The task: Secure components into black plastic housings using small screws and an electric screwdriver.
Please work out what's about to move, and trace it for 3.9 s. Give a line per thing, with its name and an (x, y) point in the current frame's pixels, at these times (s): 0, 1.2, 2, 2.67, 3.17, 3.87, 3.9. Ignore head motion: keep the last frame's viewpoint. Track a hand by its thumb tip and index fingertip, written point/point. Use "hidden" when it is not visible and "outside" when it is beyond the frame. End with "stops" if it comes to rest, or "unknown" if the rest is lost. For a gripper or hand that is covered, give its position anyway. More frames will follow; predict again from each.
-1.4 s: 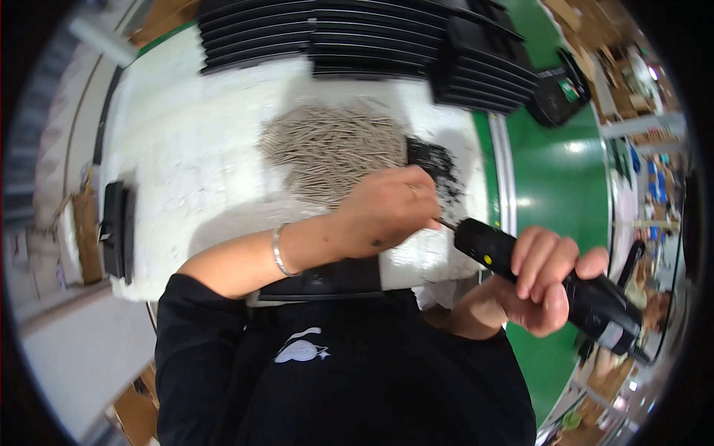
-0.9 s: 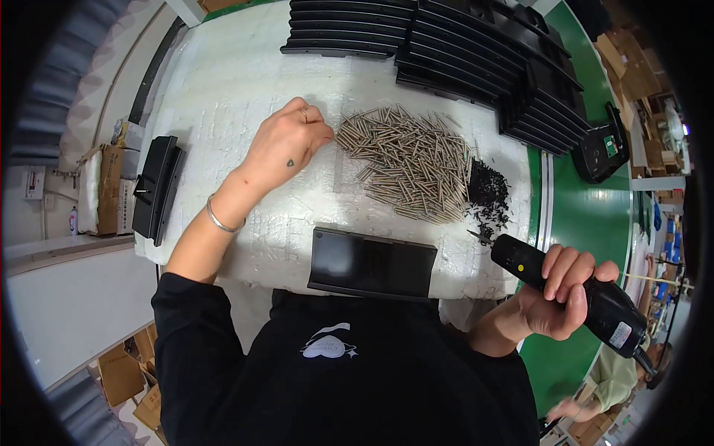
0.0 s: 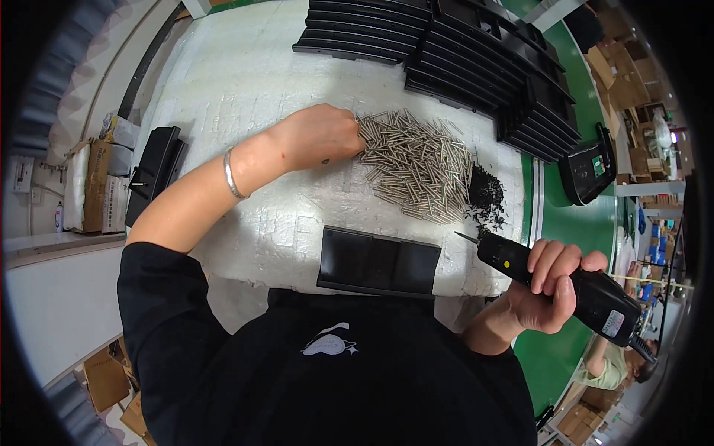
black electric screwdriver: (561, 284) (487, 285) (476, 292) (574, 247) (588, 282) (592, 293) (592, 293)
left hand: (331, 146)/(340, 146) (358, 251)/(364, 242) (362, 267)/(368, 258) (365, 256)/(369, 251) (481, 230)/(493, 219) (499, 229)/(499, 221) (500, 230)/(499, 222)
right hand: (566, 283)/(591, 256) (452, 298)/(501, 266) (392, 278)/(428, 257) (562, 224)/(576, 214) (593, 273)/(615, 255) (601, 301)/(624, 282) (600, 301)/(623, 282)

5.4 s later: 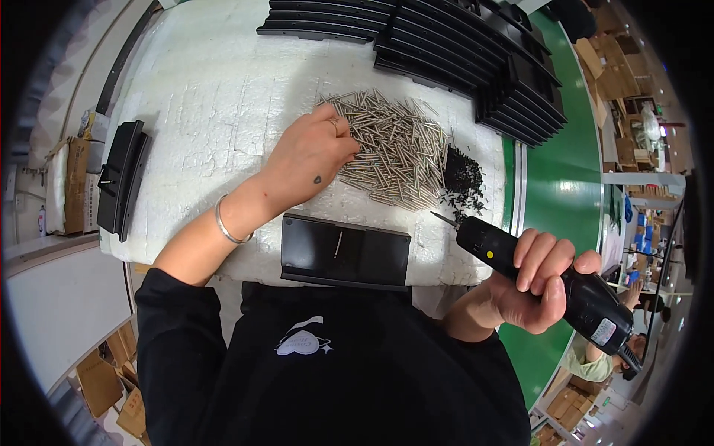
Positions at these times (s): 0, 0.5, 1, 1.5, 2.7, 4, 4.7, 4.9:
black electric screwdriver: (547, 279) (513, 281) (474, 288) (460, 283) (565, 246) (568, 265) (568, 258) (565, 259)
black plastic housing: (345, 253) (345, 253) (345, 253) (345, 253) (351, 256) (364, 261) (373, 252) (367, 241)
small metal spring: hidden (346, 199) (356, 234) (356, 234) hidden hidden hidden hidden
left hand: (349, 154)/(354, 148) (331, 209)/(337, 199) (339, 244)/(346, 237) (341, 244)/(345, 238) (324, 292)/(360, 246) (334, 289)/(368, 246) (318, 278)/(376, 234) (326, 277)/(374, 215)
right hand: (557, 285)/(588, 260) (519, 295)/(558, 261) (445, 311)/(506, 282) (419, 293)/(474, 271) (549, 220)/(569, 208) (572, 250)/(595, 236) (576, 246)/(595, 227) (573, 247)/(591, 229)

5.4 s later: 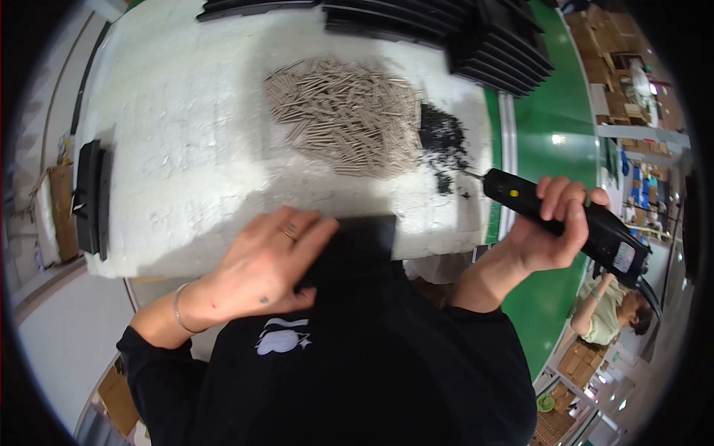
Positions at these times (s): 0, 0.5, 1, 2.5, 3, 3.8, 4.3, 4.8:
black electric screwdriver: (567, 220) (577, 249) (582, 249) (482, 279) (424, 279) (374, 288) (553, 231) (563, 216)
black plastic housing: (332, 248) (324, 235) stops
small metal spring: hidden hidden hidden (310, 203) (308, 209) (315, 210) (305, 219) (305, 219)
left hand: (306, 284)/(328, 220) (444, 174)/(455, 159) (460, 176)/(459, 162) (294, 216)/(297, 205) (295, 224)/(298, 214) (313, 233)/(313, 223) (303, 238)/(302, 228) (333, 221)/(331, 207)
right hand: (579, 209)/(598, 187) (591, 256)/(620, 233) (597, 263)/(624, 242) (466, 309)/(536, 268) (381, 296)/(445, 267) (295, 272)/(327, 234) (521, 206)/(552, 167) (549, 186)/(571, 177)

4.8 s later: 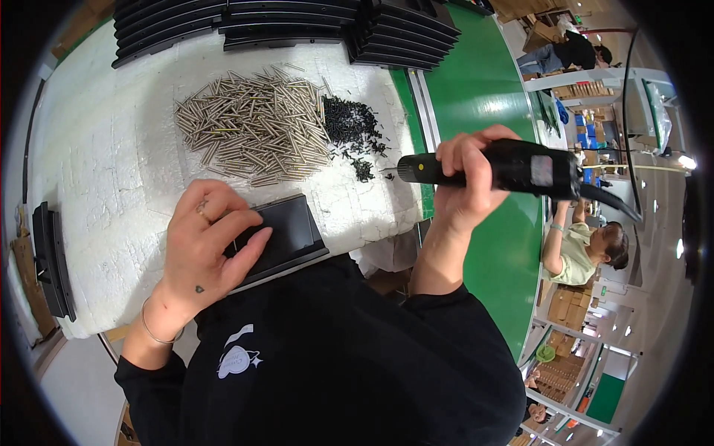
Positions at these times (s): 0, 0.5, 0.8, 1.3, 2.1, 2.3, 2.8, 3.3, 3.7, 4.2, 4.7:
black electric screwdriver: (491, 168) (503, 257) (495, 259) (483, 257) (465, 237) (459, 239) (367, 267) (350, 252) (340, 252) (312, 263) (285, 275)
small metal spring: hidden hidden hidden hidden hidden (211, 156) (247, 219) (251, 220) (250, 220) hidden hidden
left hand: (259, 231)/(252, 218) (332, 203)/(336, 191) (324, 207)/(322, 203) (311, 223)/(320, 206) (211, 154)/(207, 151) (205, 166)/(203, 163) (239, 234)/(238, 225) (243, 232)/(240, 225) (244, 233)/(241, 227) (243, 230)/(242, 228) (250, 237)/(244, 229)
right hand: (467, 142)/(490, 127) (516, 280)/(559, 233) (517, 292)/(565, 240) (515, 293)/(560, 243) (480, 246)/(528, 185) (478, 245)/(516, 190) (339, 288)/(388, 238) (309, 268)/(352, 216) (310, 272)/(350, 219) (284, 283)/(314, 245) (242, 290)/(265, 266)

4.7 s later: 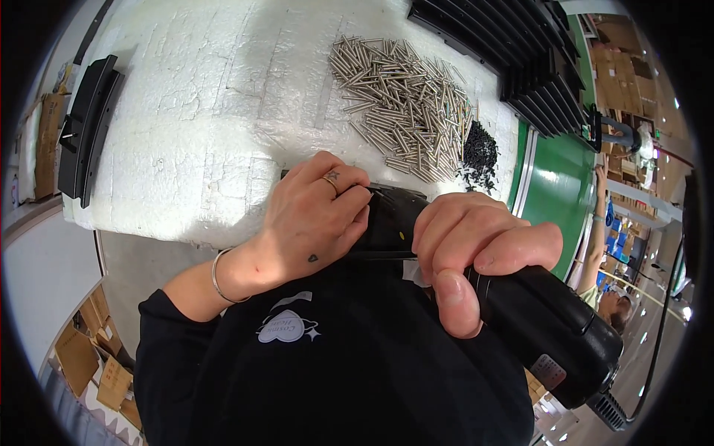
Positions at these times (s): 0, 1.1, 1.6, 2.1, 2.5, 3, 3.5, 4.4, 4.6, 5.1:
black electric screwdriver: (500, 290) (556, 232) (554, 226) (552, 236) (542, 332) (546, 302) (550, 289) (562, 260) (564, 259) (578, 281)
black plastic housing: (364, 224) (48, 98) (83, 126) (64, 116) (551, 200) (550, 259) (550, 259) (550, 259) (550, 259) hidden
black plastic housing: (89, 130) (89, 130) (97, 134) (83, 127) (554, 230) (528, 318) stops
black plastic housing: hidden hidden hidden hidden hidden outside outside (362, 210) (354, 211) (354, 211)
left hand: (356, 208)/(360, 199) (67, 111)/(48, 91) (105, 159)/(69, 91) (94, 186)/(65, 108) (509, 231)/(557, 192) (557, 195)/(563, 180) outside (361, 256)/(391, 179) (404, 235)/(434, 188) (487, 189)/(497, 184)
right hand: (427, 284)/(476, 274) (570, 227)/(583, 210) (566, 223)/(578, 202) (522, 227)/(546, 199) (523, 331)/(547, 317) (544, 298)/(556, 283) (553, 284)/(567, 262) (564, 240)/(578, 234) (567, 242)/(582, 234) (585, 283)/(604, 273)

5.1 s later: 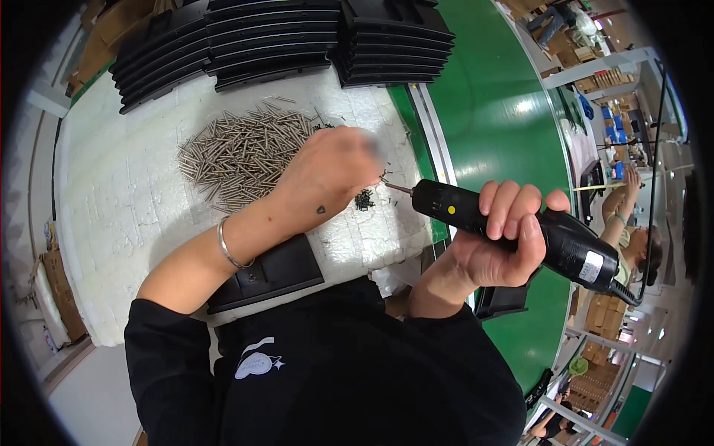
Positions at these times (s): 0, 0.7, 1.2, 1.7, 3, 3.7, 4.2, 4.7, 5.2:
black electric screwdriver: (517, 226) (492, 271) (460, 260) (436, 266) (267, 284) (218, 299) (490, 186) (499, 248) (437, 334)
left hand: (373, 183)/(380, 172) (369, 225)/(361, 208) (210, 192)/(208, 188) (212, 193)/(210, 191) (232, 261)/(226, 256) (245, 269)/(239, 267) (241, 274)/(235, 273) (300, 249)/(293, 237) (315, 251)/(305, 247)
right hand: (530, 224)/(556, 193) (512, 298)/(559, 254) (473, 266)/(512, 217) (442, 274)/(488, 216) (258, 297)/(254, 250) (181, 298)/(176, 256) (456, 164)/(479, 138) (499, 236)/(531, 191) (458, 378)/(521, 338)

